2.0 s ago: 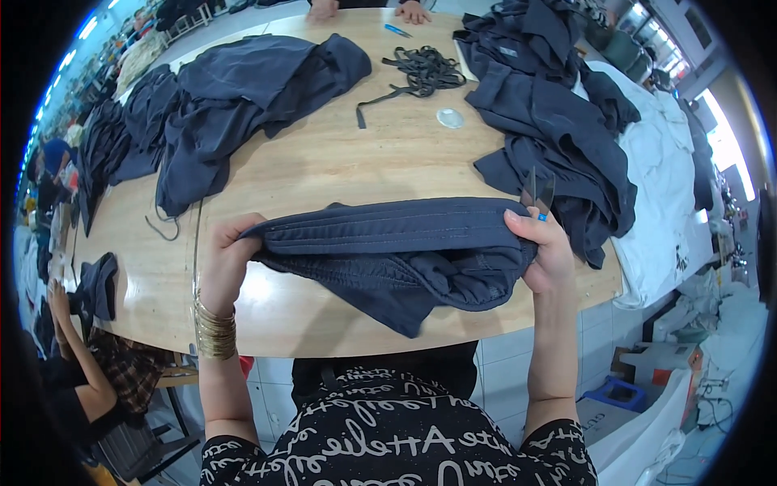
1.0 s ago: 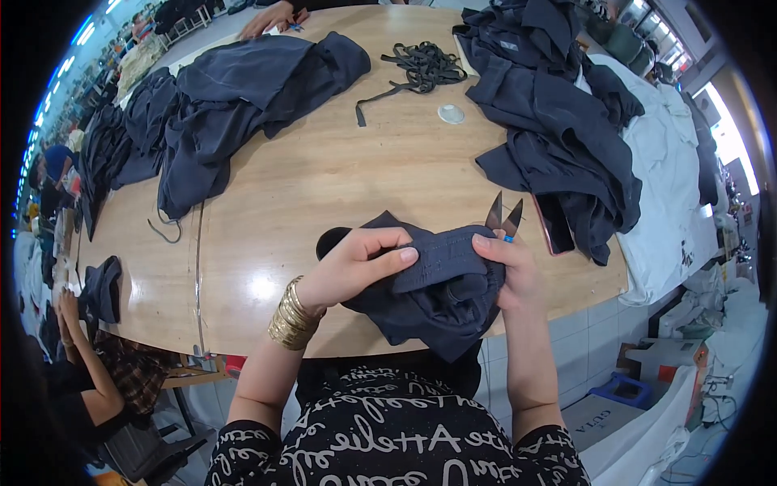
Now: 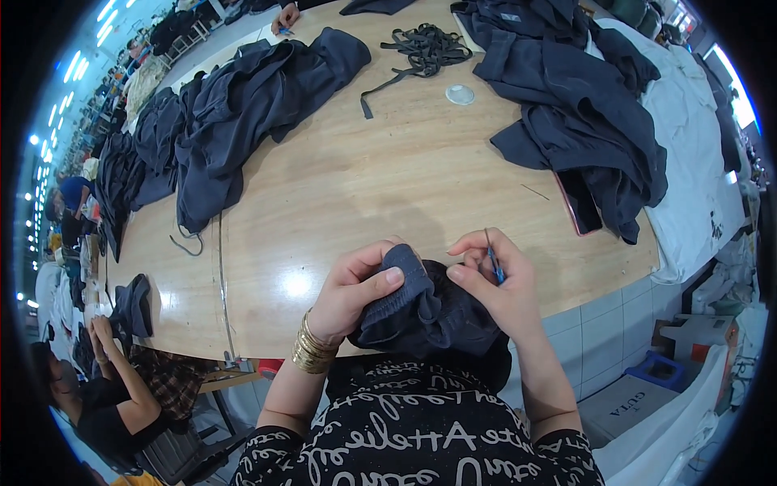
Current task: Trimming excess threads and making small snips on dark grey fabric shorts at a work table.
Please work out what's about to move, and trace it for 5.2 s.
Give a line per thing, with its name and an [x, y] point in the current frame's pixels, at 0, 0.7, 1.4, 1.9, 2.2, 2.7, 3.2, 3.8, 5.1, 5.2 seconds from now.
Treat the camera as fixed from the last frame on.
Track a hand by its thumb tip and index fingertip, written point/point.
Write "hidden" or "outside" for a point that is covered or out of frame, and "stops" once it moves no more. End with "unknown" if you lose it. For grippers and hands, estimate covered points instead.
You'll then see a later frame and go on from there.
dark grey shorts: [422, 306] [411, 312] [409, 314] [411, 320] [409, 319] [405, 319] [410, 315] [403, 298] [391, 313] [390, 314]
blue-handled thread snips: [495, 264] [457, 290] [456, 292] [455, 299] [460, 292] [451, 292] [478, 272] [501, 239] [441, 267] [434, 272]
left hand: [400, 272]/[410, 273] [392, 287]/[408, 287] [393, 288]/[410, 289] [397, 296]/[414, 296] [393, 295]/[407, 296] [391, 296]/[408, 297] [391, 303]/[404, 302] [368, 283]/[373, 273] [372, 264]/[395, 257] [372, 266]/[395, 258]
right hand: [447, 273]/[458, 250] [434, 306]/[456, 287] [434, 306]/[461, 287] [435, 312]/[465, 292] [439, 306]/[463, 288] [430, 305]/[457, 288] [447, 291]/[462, 262] [456, 261]/[451, 243] [419, 284]/[433, 252] [415, 286]/[431, 260]

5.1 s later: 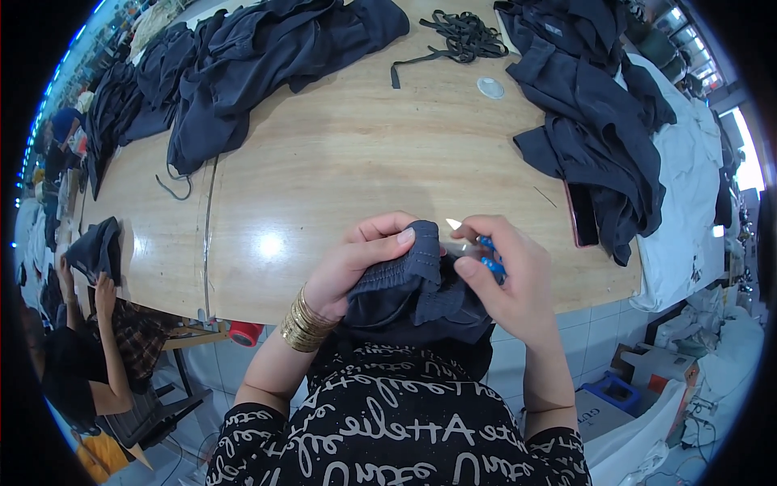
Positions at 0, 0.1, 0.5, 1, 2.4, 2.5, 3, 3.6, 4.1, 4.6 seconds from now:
blue-handled thread snips: [476, 249] [468, 253] [469, 257] [474, 260] [479, 269] [479, 269] [479, 265] [484, 264] [474, 266] [474, 271]
right hand: [452, 263]/[468, 233] [448, 265]/[465, 240] [447, 264]/[461, 250] [455, 268]/[471, 252] [463, 273]/[480, 258] [460, 276]/[478, 260] [463, 270]/[478, 255] [462, 271]/[473, 249] [455, 273]/[468, 253] [458, 281]/[473, 258]

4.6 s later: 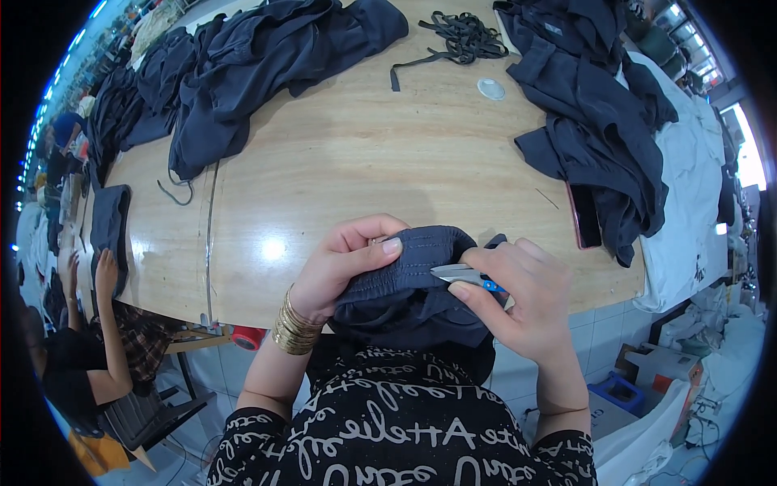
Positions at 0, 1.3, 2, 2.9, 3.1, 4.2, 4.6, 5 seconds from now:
dark grey shorts: [410, 292] [432, 274] [433, 283] [414, 218] [417, 224] [411, 243] [407, 236] [413, 230]
blue-handled thread snips: [474, 277] [548, 232] [506, 232] [610, 210] [612, 217] [592, 232] [591, 220] [583, 204]
left hand: [392, 243]/[414, 239] [373, 232]/[385, 223] [404, 243]/[410, 233] [287, 218]/[315, 203] [291, 223]/[322, 207] [293, 230]/[322, 215] [299, 227]/[324, 216] [315, 225]/[334, 216]
right hand: [458, 287]/[473, 264] [521, 229]/[538, 240] [471, 248]/[467, 218] [586, 198]/[589, 217] [588, 204]/[589, 220] [566, 229]/[566, 238] [558, 223]/[559, 220] [550, 202]/[550, 203]

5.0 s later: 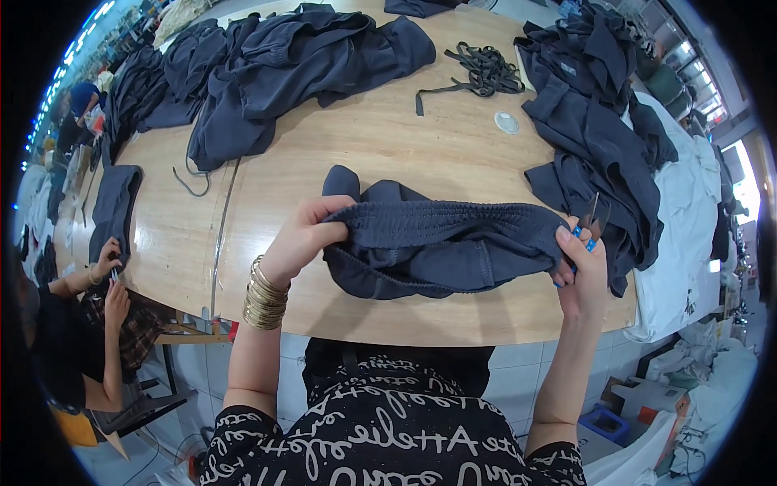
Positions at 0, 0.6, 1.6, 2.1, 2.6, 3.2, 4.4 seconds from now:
dark grey shorts: [435, 244] [401, 249] [411, 239] [411, 248] [405, 249] [405, 248] [684, 107]
blue-handled thread snips: [586, 231] [438, 235] [496, 222] [501, 225] [490, 239] [503, 232] hidden
left hand: [341, 231]/[359, 225] [373, 245]/[376, 228] [405, 228]/[395, 203] [406, 242]/[422, 234] [436, 249]/[437, 234] [384, 226]/[385, 214] [364, 194]/[373, 191]
right hand: [558, 227]/[557, 229] [431, 238]/[439, 229] [474, 217]/[473, 219] [475, 223]/[474, 225] [464, 238]/[465, 240] [479, 225]/[481, 220] unknown

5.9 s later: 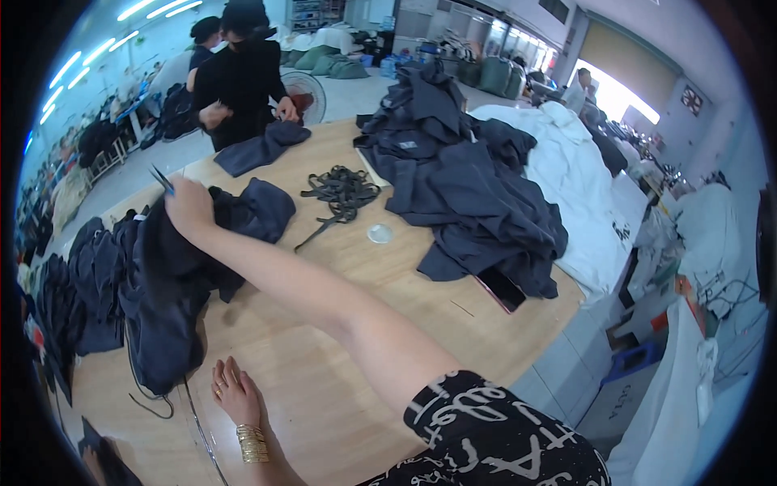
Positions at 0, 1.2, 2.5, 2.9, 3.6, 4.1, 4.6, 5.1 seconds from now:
blue-handled thread snips: [165, 185] [461, 381] [440, 380] [415, 377] [477, 364] [462, 347] [453, 349] [464, 390]
dark grey shorts: [176, 249] [371, 361] [380, 352] [391, 349] [364, 367] [368, 375] stops
left hand: [240, 375]/[227, 360] [398, 394]/[401, 386] [413, 377]/[415, 365] [395, 379]/[401, 362] [315, 407]/[316, 400] [325, 401]/[334, 407] [403, 379]/[396, 365] [398, 374]/[407, 386]
right hand: [171, 191]/[173, 188] [450, 380]/[450, 368] [435, 382]/[437, 367] [418, 374]/[421, 365] [453, 363]/[448, 354] [442, 354]/[441, 354] [430, 359]/[429, 357] [432, 374]/[432, 366]

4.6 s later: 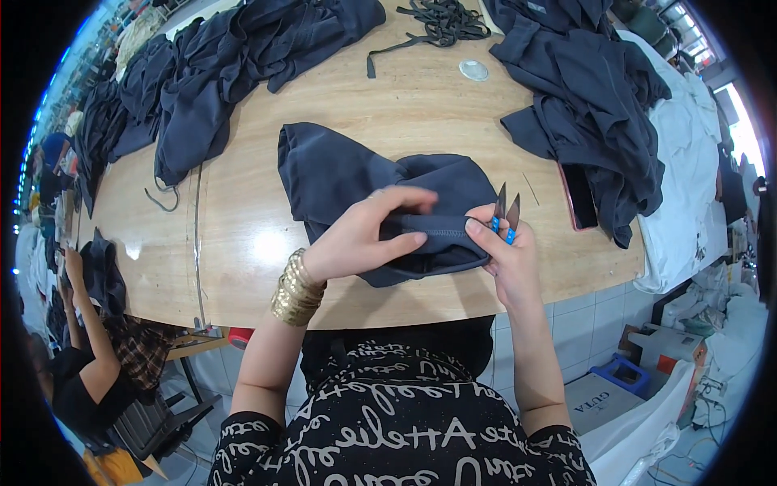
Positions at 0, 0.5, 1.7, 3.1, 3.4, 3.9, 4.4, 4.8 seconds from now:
blue-handled thread snips: [504, 224] [491, 282] [485, 264] [477, 250] [463, 249] [461, 251] [456, 244] [517, 204]
dark grey shorts: [388, 204] [392, 207] [403, 217] [380, 201] [381, 202] [382, 201] [379, 192] [368, 193]
left hand: [427, 227]/[429, 206] [424, 217]/[428, 240] [441, 236]/[447, 243] [338, 244]/[349, 213] [347, 258]/[348, 218] [349, 260]/[350, 219] [344, 245]/[346, 208] [332, 232]/[325, 210]
right hand: [471, 220]/[472, 218] [464, 240]/[470, 227] [464, 267]/[487, 253] [463, 246]/[474, 241] [451, 245]/[459, 237] [452, 247]/[459, 238] [448, 242]/[449, 231] [497, 194]/[502, 178]

